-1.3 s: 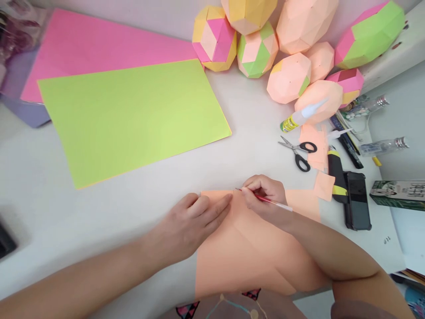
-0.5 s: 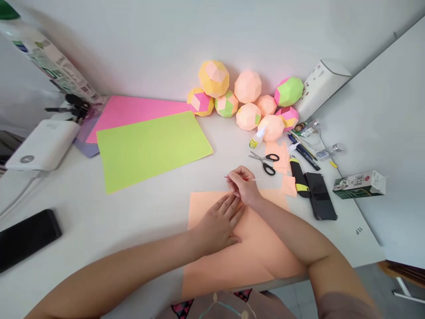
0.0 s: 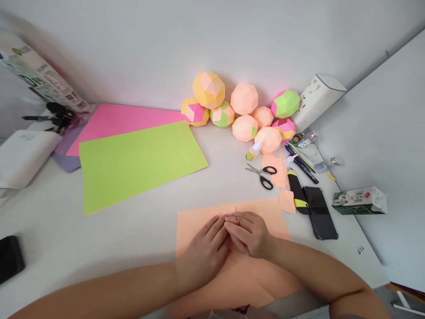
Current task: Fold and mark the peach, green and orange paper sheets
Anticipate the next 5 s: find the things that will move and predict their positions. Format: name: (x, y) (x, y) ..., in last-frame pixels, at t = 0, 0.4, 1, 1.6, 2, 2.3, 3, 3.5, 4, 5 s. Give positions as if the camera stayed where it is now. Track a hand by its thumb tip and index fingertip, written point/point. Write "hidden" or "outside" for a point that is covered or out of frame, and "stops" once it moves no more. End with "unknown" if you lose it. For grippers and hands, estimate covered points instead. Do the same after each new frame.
thin red pen: (241, 231) (240, 224) (240, 226) (240, 221) stops
left hand: (227, 244)/(236, 233) (229, 245)/(231, 224) (236, 259)/(228, 223) (234, 253)/(226, 222) (233, 250)/(225, 223) (235, 257)/(226, 223) (233, 249)/(222, 223) (228, 243)/(222, 227) stops
right hand: (232, 230)/(223, 228) (234, 225)/(223, 221) (233, 226)/(222, 221) (234, 222)/(223, 215) stops

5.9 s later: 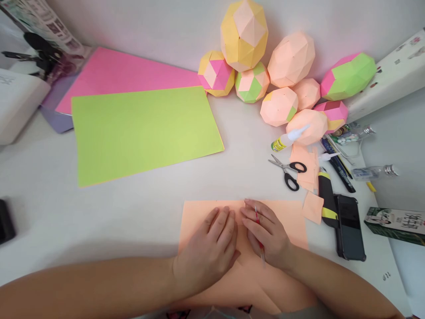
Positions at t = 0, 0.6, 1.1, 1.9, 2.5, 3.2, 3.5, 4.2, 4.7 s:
thin red pen: (260, 231) (260, 231) (260, 231) (259, 231) (260, 229) (274, 226) (275, 218) (270, 218) (270, 218)
left hand: (239, 246)/(237, 225) (238, 244)/(236, 225) (238, 244)/(237, 225) (238, 244)/(237, 223) (238, 245)/(239, 221) (237, 247)/(244, 217) stops
right hand: (250, 225)/(241, 221) (250, 224)/(240, 221) (249, 224)/(240, 219) (249, 224)/(240, 220) (252, 223)/(241, 220) (260, 216)/(252, 213) (263, 205)/(251, 202) (253, 208)/(254, 213) (253, 208)/(253, 214)

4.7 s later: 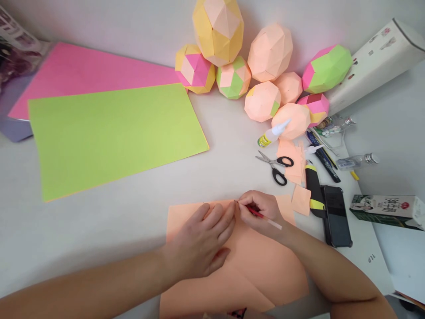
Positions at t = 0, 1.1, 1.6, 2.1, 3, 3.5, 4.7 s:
large peach paper sheet: (233, 255) (233, 255) (233, 255) (236, 259) (234, 248) (220, 259) (218, 237)
thin red pen: (258, 214) (258, 215) (273, 210) (283, 188) (254, 238) (253, 224) (199, 292)
small peach paper template: hidden hidden hidden hidden (228, 227) (197, 247) (173, 254)
left hand: (229, 246)/(234, 214) (229, 247)/(234, 215) (229, 246)/(234, 216) (234, 292)/(248, 249) (212, 242)/(225, 228) (182, 247)/(205, 246) (159, 263)/(192, 232)
right hand: (241, 206)/(242, 211) (242, 206)/(241, 211) (257, 194)/(255, 194) (272, 172)/(265, 173) (240, 236)/(238, 216) (239, 219)/(233, 206) (187, 278)/(170, 280)

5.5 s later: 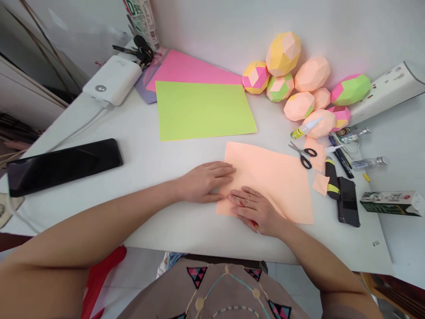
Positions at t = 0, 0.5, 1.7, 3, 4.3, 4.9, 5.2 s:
left hand: (226, 197)/(234, 181) (223, 198)/(228, 185) (221, 199)/(221, 192) (221, 205)/(221, 192) (219, 203)/(221, 192) (219, 204)/(222, 194) (221, 203)/(229, 199)

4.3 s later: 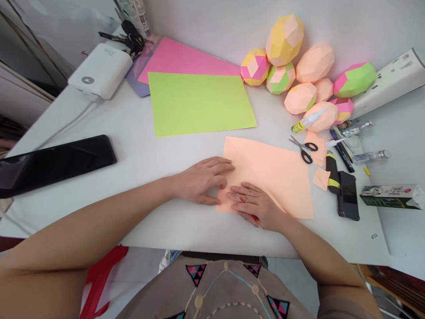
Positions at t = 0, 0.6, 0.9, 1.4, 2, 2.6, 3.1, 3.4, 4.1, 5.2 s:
thin red pen: (251, 213) (251, 213) (251, 212) (254, 212) (282, 220) (265, 229) (264, 229) (265, 230) (264, 229) (282, 193)
small peach paper template: (226, 195) (226, 195) (226, 200) (231, 204) (240, 201) hidden hidden hidden hidden (235, 197)
left hand: (219, 200)/(221, 189) (218, 201)/(221, 191) (221, 200)/(229, 196) (229, 202)/(216, 208) (230, 209)/(241, 210) (230, 208)/(241, 211) (229, 210)/(240, 213) (230, 209)/(241, 212) (228, 209)/(241, 213) (233, 196)/(230, 183)
right hand: (239, 211)/(232, 210) (239, 210)/(232, 210) (239, 211)/(232, 209) (243, 208)/(235, 208) (273, 209)/(253, 204) (253, 220)/(254, 224) (252, 220)/(254, 222) (253, 221)/(253, 223) (252, 221)/(253, 224) (266, 186)/(267, 189)

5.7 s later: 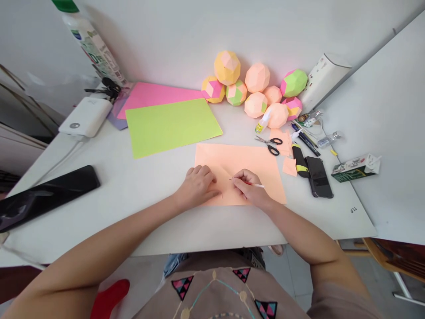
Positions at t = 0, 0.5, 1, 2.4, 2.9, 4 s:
thin red pen: (247, 183) (246, 191) (235, 191) (235, 194) (236, 189) (235, 191)
left hand: (220, 191)/(215, 185) (213, 164)/(211, 173) (218, 173)/(210, 176) (222, 187)/(218, 178) (225, 192)/(217, 182) (215, 191)/(215, 181)
right hand: (233, 178)/(236, 181) (235, 185)/(229, 182) (224, 194)/(222, 185) (227, 190)/(226, 191) (227, 189)/(225, 183) (223, 198)/(226, 184)

